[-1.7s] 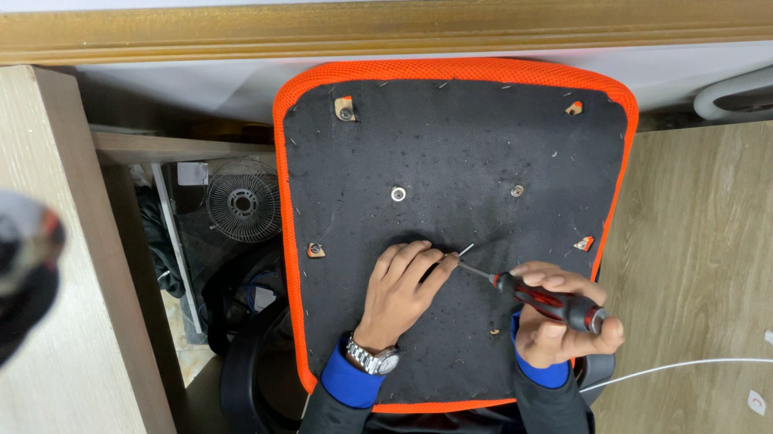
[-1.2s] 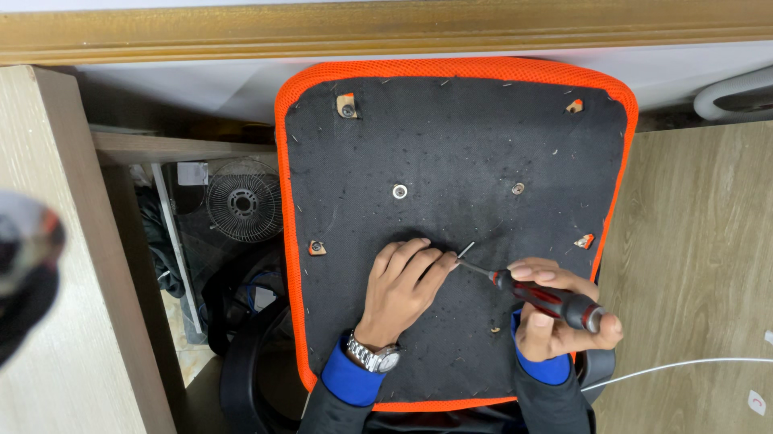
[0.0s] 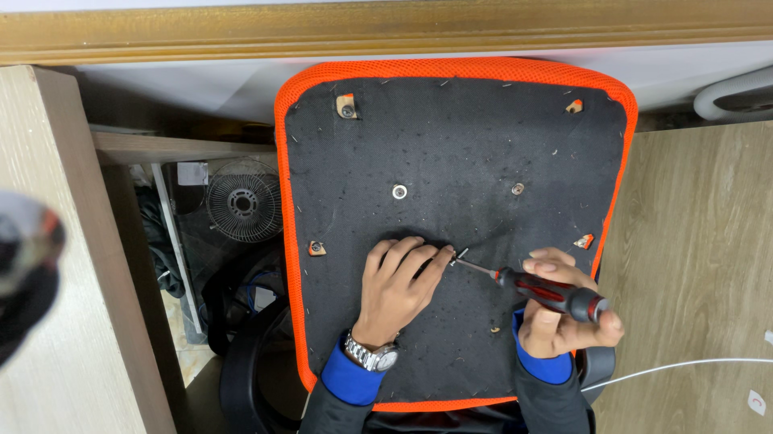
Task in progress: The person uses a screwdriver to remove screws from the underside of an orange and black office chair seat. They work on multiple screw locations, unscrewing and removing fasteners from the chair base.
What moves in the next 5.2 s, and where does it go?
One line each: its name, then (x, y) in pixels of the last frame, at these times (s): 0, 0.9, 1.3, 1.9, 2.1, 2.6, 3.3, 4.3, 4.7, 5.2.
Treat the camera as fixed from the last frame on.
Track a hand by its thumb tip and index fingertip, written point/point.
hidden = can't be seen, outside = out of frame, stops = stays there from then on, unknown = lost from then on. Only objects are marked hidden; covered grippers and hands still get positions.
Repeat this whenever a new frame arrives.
red and black screwdriver: (540, 289) (540, 292) (541, 294) (544, 283) (539, 301) (540, 298) (544, 288) (548, 292) (549, 284) (548, 273)
left hand: (445, 259)/(449, 249) (428, 259)/(423, 265) stops
right hand: (547, 308)/(610, 309) (541, 307)/(607, 308) (545, 313)/(608, 309) (563, 312)/(628, 299) (548, 315)/(603, 316) (556, 332)/(615, 315) (556, 314)/(622, 304) (545, 312)/(620, 290) (569, 313)/(603, 271) (584, 305)/(601, 252)

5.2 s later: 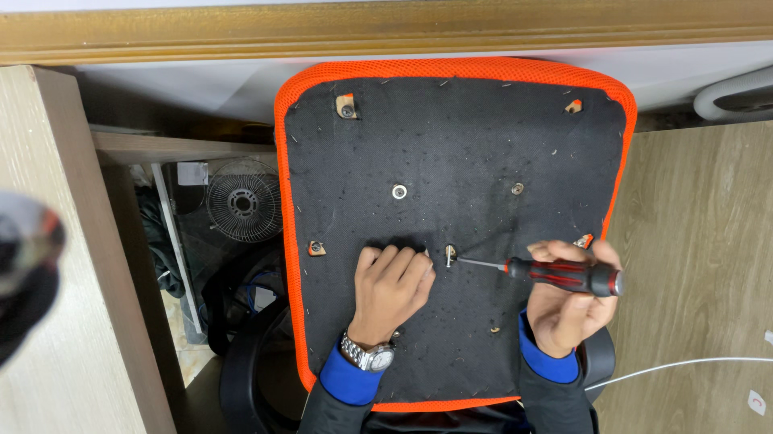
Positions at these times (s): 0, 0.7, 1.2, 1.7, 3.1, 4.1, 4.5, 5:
right hand: (584, 304)/(601, 251) (572, 308)/(576, 269) (585, 301)/(584, 246) (587, 295)/(585, 244) (590, 293)/(591, 243) (591, 298)/(587, 245) (572, 295)/(583, 262) (570, 307)/(584, 258)

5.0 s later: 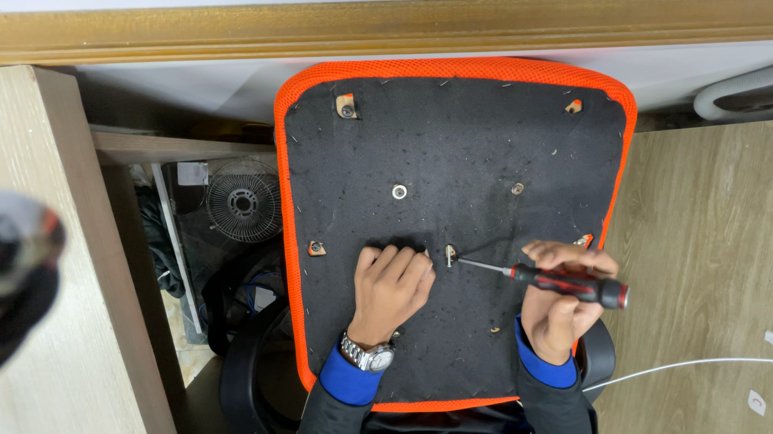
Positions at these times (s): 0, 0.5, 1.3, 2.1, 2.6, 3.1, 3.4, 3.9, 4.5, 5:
red and black screwdriver: (551, 280) (550, 276) (541, 290) (545, 281) (542, 291) (541, 294) (547, 263) (548, 273) (545, 287) (545, 278)
right hand: (570, 307)/(583, 257) (571, 311)/(577, 252) (567, 314)/(573, 268) (573, 316)/(578, 262) (554, 309)/(571, 272) (558, 315)/(572, 273) (584, 312)/(576, 251) (579, 310)/(569, 258) (571, 314)/(573, 267) (550, 308)/(558, 261)

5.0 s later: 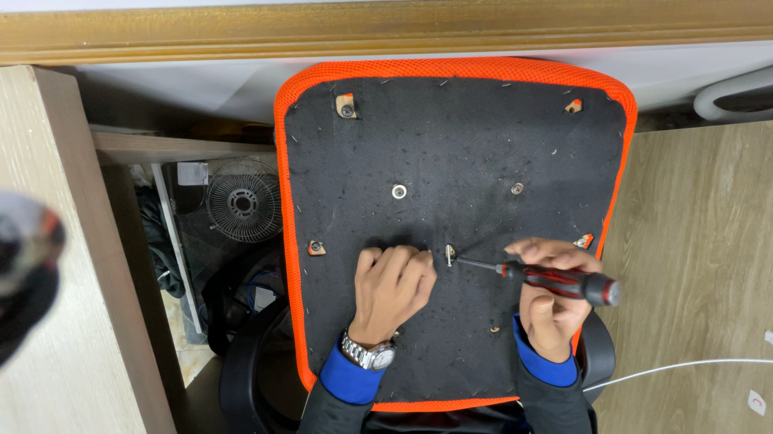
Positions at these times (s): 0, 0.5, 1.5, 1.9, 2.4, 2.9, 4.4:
long silver screw: (448, 257) (448, 257) (448, 257) (444, 251) (440, 244) stops
left hand: (433, 257)/(425, 257) (451, 257)/(445, 211) (457, 266)/(448, 215) (423, 253)/(447, 216) (426, 250)/(442, 219) (427, 251)/(442, 219) (435, 253)/(428, 246)
right hand: (550, 308)/(558, 260) (579, 300)/(581, 244) (575, 313)/(572, 253) (575, 303)/(577, 249) (568, 319)/(572, 257) (570, 316)/(575, 266) (574, 313)/(584, 268)

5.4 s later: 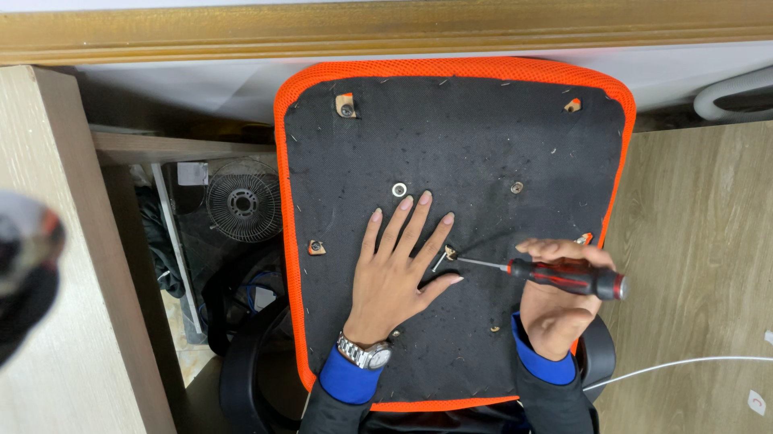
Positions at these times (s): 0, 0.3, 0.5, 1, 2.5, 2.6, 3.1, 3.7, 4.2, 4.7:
red and black screwdriver: (548, 274) (541, 303) (550, 280) (545, 292) (502, 319) (513, 319) (520, 341) (504, 330) (495, 322) (510, 326)
right hand: (578, 321)/(583, 262) (553, 329)/(578, 283) (580, 328)/(599, 265) (553, 329)/(555, 265) (490, 341)/(528, 295) (486, 337)/(536, 291) (504, 369)/(514, 316) (480, 336)/(540, 326) (462, 319)/(492, 299) (513, 356)/(567, 291)

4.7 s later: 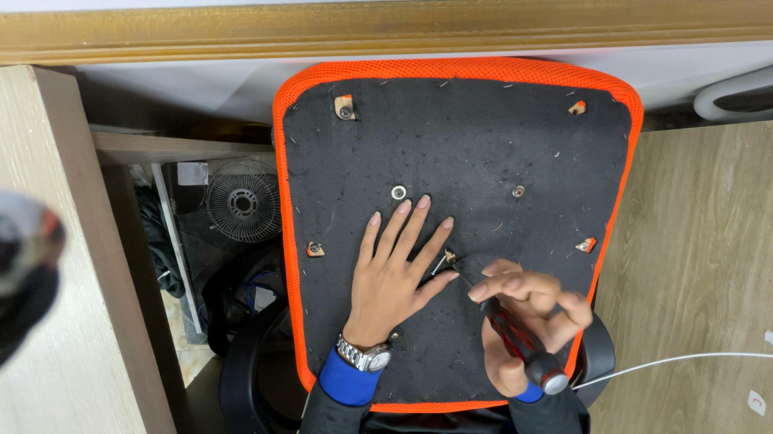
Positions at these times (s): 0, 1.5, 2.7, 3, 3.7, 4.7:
red and black screwdriver: (510, 329) (533, 302) (540, 285) (542, 284) (533, 297) (535, 301)
right hand: (513, 359)/(568, 294) (517, 324)/(585, 317) (541, 318)/(605, 296) (547, 292)/(609, 288) (527, 313)/(598, 317) (522, 317)/(592, 318)

